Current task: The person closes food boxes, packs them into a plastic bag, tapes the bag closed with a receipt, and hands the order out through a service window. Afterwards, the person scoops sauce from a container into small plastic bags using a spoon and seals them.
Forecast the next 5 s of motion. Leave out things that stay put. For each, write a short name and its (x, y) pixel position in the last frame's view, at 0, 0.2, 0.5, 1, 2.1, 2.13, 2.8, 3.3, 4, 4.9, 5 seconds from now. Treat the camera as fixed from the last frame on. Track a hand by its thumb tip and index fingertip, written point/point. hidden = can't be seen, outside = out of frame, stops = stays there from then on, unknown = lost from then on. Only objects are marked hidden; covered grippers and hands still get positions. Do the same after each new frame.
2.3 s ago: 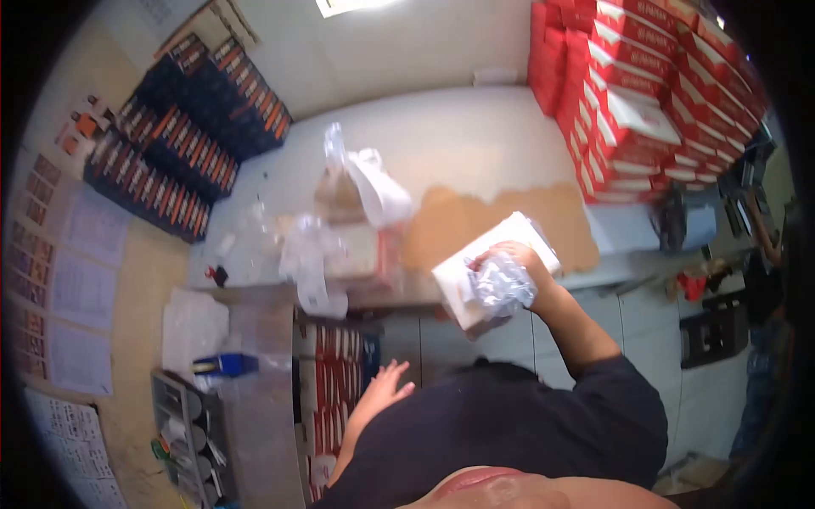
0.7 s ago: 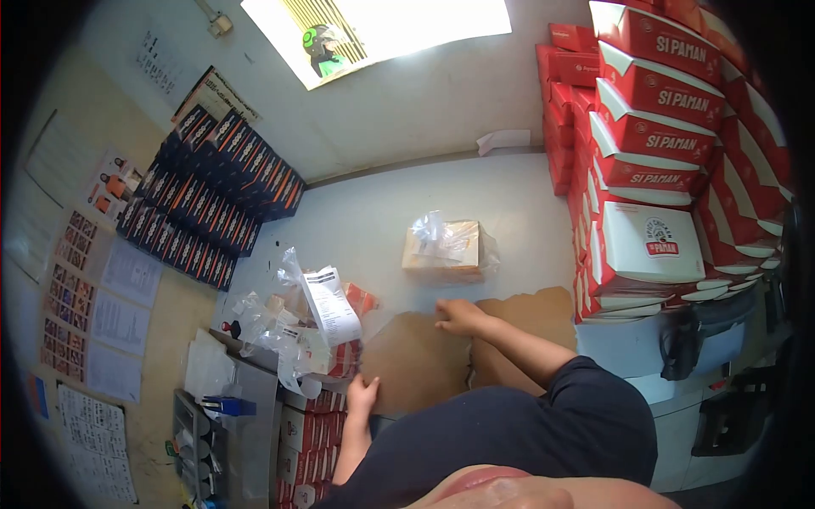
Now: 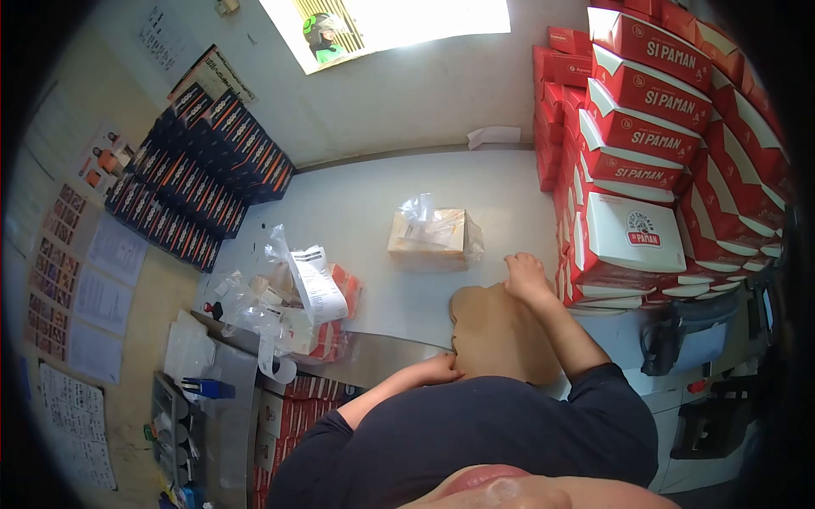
food box in a clear plastic bag: (430, 237) (430, 237) (430, 237) (430, 237) (430, 237) (430, 237) (422, 233) (427, 235) (428, 237) (419, 175) (415, 132)
scalloped brown paper sheet: (502, 335) (500, 330) (501, 329) (499, 318) stops
small white receipt slip: (415, 228) (415, 228) (415, 228) (415, 228) (415, 228) (415, 228) (413, 228) (413, 220) (410, 225) (398, 153) hidden
left hand: (464, 374)/(459, 358) (462, 373)/(455, 361) (461, 368)/(465, 366) (425, 304)/(462, 291) (429, 410)/(452, 413) (430, 407)/(452, 415) (384, 325)/(382, 312) (387, 316)/(384, 301) stops
right hand: (508, 280)/(510, 268) (489, 292)/(494, 279) (491, 288)/(497, 286) (495, 286)/(500, 285) (495, 286)/(499, 286) (494, 286)/(499, 285) (434, 232)/(433, 211) (426, 237)/(417, 224) (432, 246)/(419, 234) (421, 154)/(414, 140) (416, 104)/(409, 93)

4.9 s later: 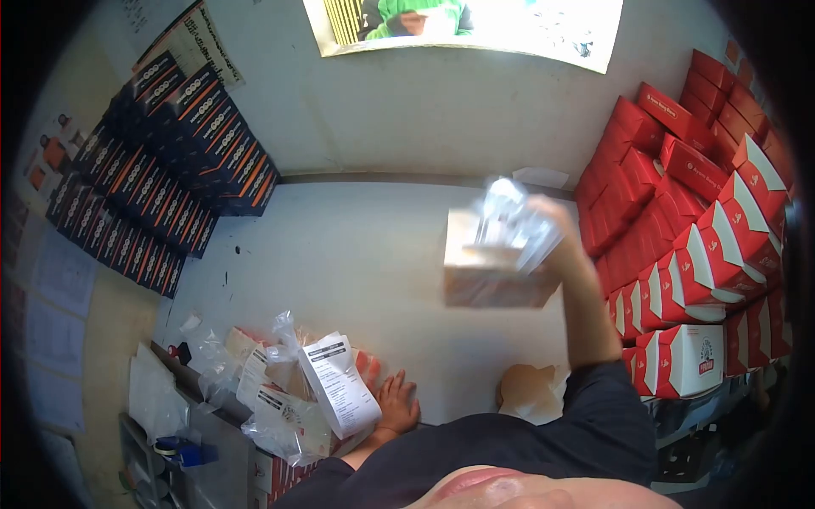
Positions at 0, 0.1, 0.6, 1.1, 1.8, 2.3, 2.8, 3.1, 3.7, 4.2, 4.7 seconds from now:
food box in a clear plastic bag: (499, 255) (512, 198) (516, 23) (486, 33) (450, 17) hidden hidden hidden hidden hidden hidden
small white receipt slip: (485, 227) hidden hidden hidden (486, 22) (452, 282) (469, 291) stops
left hand: (416, 402)/(413, 385) (416, 402)/(412, 385) (414, 405)/(411, 388) (413, 405)/(411, 388) (409, 402)/(407, 386) (390, 490)/(389, 484) outside outside outside unknown
right hand: (519, 236)/(512, 212) (538, 166)/(529, 142) outside outside (490, 14)/(490, 11) (461, 266)/(476, 257) (497, 267)/(500, 261) (354, 451)/(352, 437) outside outside outside

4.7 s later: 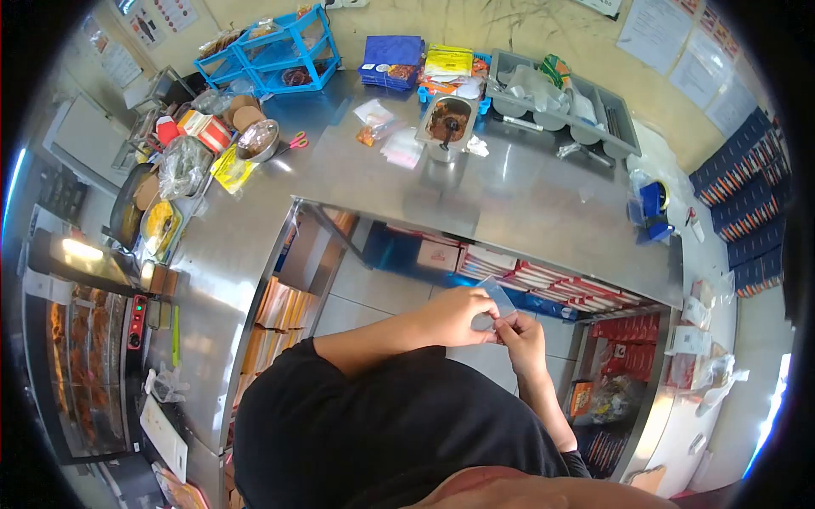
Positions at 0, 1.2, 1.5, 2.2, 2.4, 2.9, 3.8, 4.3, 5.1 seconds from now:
small clear zip bag: (494, 305) (352, 239) (395, 151) (413, 136) (397, 149) (416, 169) (412, 165) stops
long black spoon: (448, 132) (448, 132) (448, 132) (446, 127) (443, 135) (466, 149) (461, 127) (466, 151) (458, 153)
left hand: (492, 326)/(495, 313) (354, 243)/(356, 245) (386, 152)/(378, 158) (408, 160)/(414, 131) (400, 159)/(405, 145) (407, 150)/(421, 149) stops
right hand: (497, 320)/(495, 325) (355, 236)/(363, 240) (403, 158)/(412, 159) (447, 148)/(436, 130) (440, 146)/(438, 139) (470, 128)/(465, 131) (461, 116)/(459, 113) (467, 124)/(464, 130) (464, 128)/(462, 134)

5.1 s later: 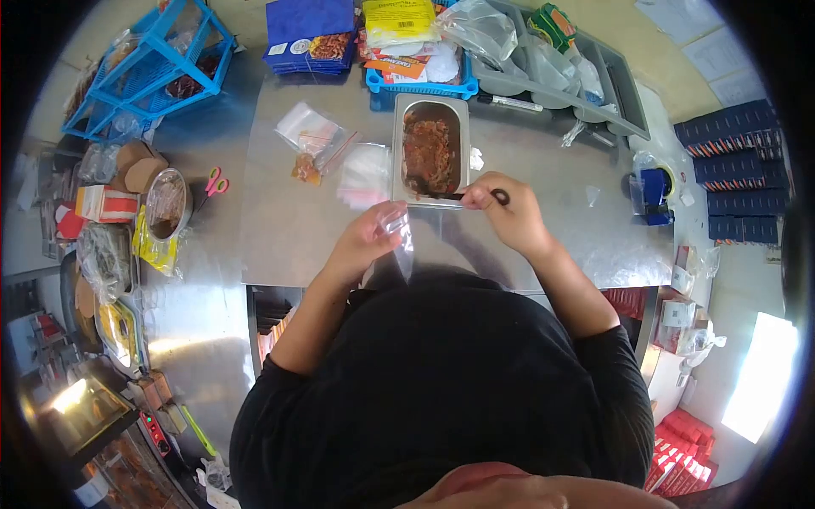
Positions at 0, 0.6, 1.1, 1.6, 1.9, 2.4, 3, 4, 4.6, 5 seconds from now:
small clear zip bag: (400, 242) (380, 231) (362, 178) (437, 108) (446, 101) (444, 101) (419, 125) (465, 292) (327, 224) (297, 181)
long black spoon: (456, 196) (464, 148) (486, 141) (524, 121) (509, 140) (502, 139) (510, 136) (434, 183) stops
left hand: (398, 234)/(401, 207) (392, 242)/(384, 205) (385, 198)/(356, 141) (463, 123)/(410, 57) (468, 118)/(413, 51) (472, 116)/(410, 47) (470, 148)/(392, 83) (453, 309)/(452, 306) (324, 215)/(322, 207) (356, 198)/(355, 184)
right hand: (479, 187)/(475, 194) (499, 145)/(485, 150) (549, 140)/(533, 146) (586, 153)/(563, 149) (532, 185)/(533, 183) (521, 208)/(526, 202) (551, 163)/(543, 157) (495, 292)/(503, 289) (418, 235)/(407, 223) (404, 230)/(392, 215)

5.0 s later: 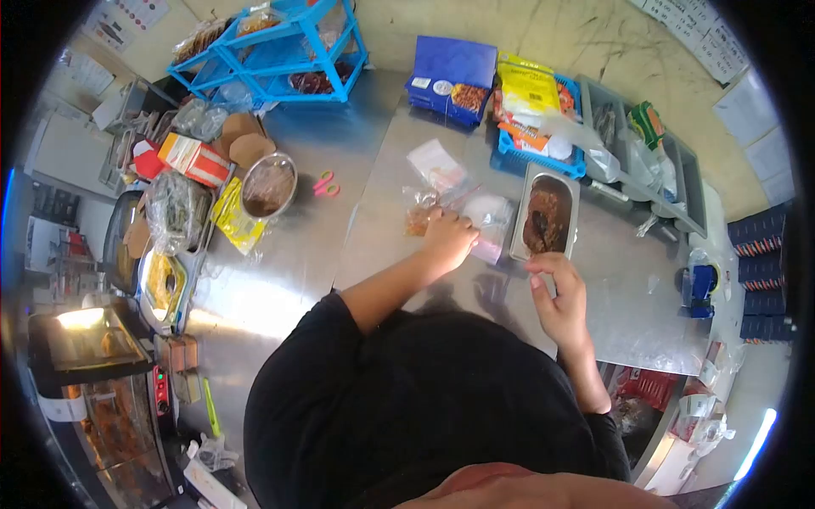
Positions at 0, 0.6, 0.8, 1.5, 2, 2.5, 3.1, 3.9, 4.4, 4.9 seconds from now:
small clear zip bag: (484, 243) (485, 261) (488, 252) (526, 256) (485, 265) (494, 285) (505, 292) (497, 274) (549, 197) (575, 188)
long black spoon: (541, 235) (541, 235) (541, 235) (541, 235) (541, 235) (553, 245) (575, 248) (574, 238) (644, 204) (632, 220)
left hand: (474, 241)/(476, 229) (474, 250)/(471, 249) (483, 253)/(475, 245) (523, 245)/(511, 238) (489, 296)/(507, 247) (506, 311)/(511, 268) (520, 310)/(520, 267) (517, 293)/(507, 247) (569, 219)/(552, 158) (591, 204)/(566, 141)
right hand: (538, 278)/(534, 264) (505, 250)/(506, 246) (509, 244)/(514, 240) (525, 254)/(529, 240) (565, 291)/(564, 264) (564, 259)/(563, 250) (610, 240)/(593, 246) (610, 235)/(593, 241) (698, 218)/(676, 221) (642, 250)/(648, 243)

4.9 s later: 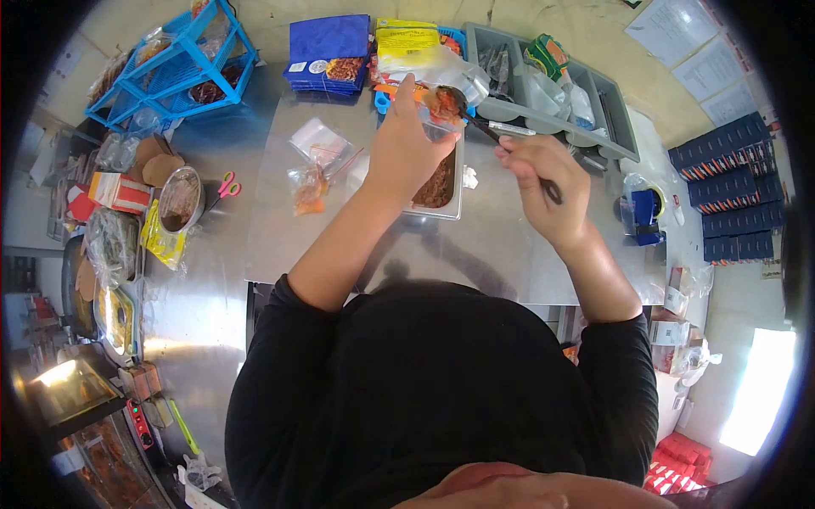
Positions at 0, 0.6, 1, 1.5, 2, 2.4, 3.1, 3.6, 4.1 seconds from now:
small clear zip bag: (438, 125) (434, 125) (430, 127) (423, 130) (415, 133) (405, 130) (449, 203) (360, 246) (360, 246)
long black spoon: (497, 139) (484, 143) (485, 152) (521, 132) (514, 126) (458, 167) (433, 183) (414, 195) (414, 195)
left hand: (456, 137)/(409, 79) (457, 133)/(397, 81) (455, 139)/(400, 77) (444, 148)/(400, 83) (436, 152)/(398, 88) (427, 147)/(387, 87) (447, 200)/(449, 189) (332, 231)/(327, 223) (369, 192)/(367, 181)
right hand: (507, 166)/(512, 156) (496, 213)/(504, 193) (505, 222)/(512, 200) (578, 114)/(555, 131) (579, 99)/(562, 118) (480, 169)/(479, 159) (473, 204)/(474, 204) (409, 219)/(401, 201) (540, 221)/(536, 217)

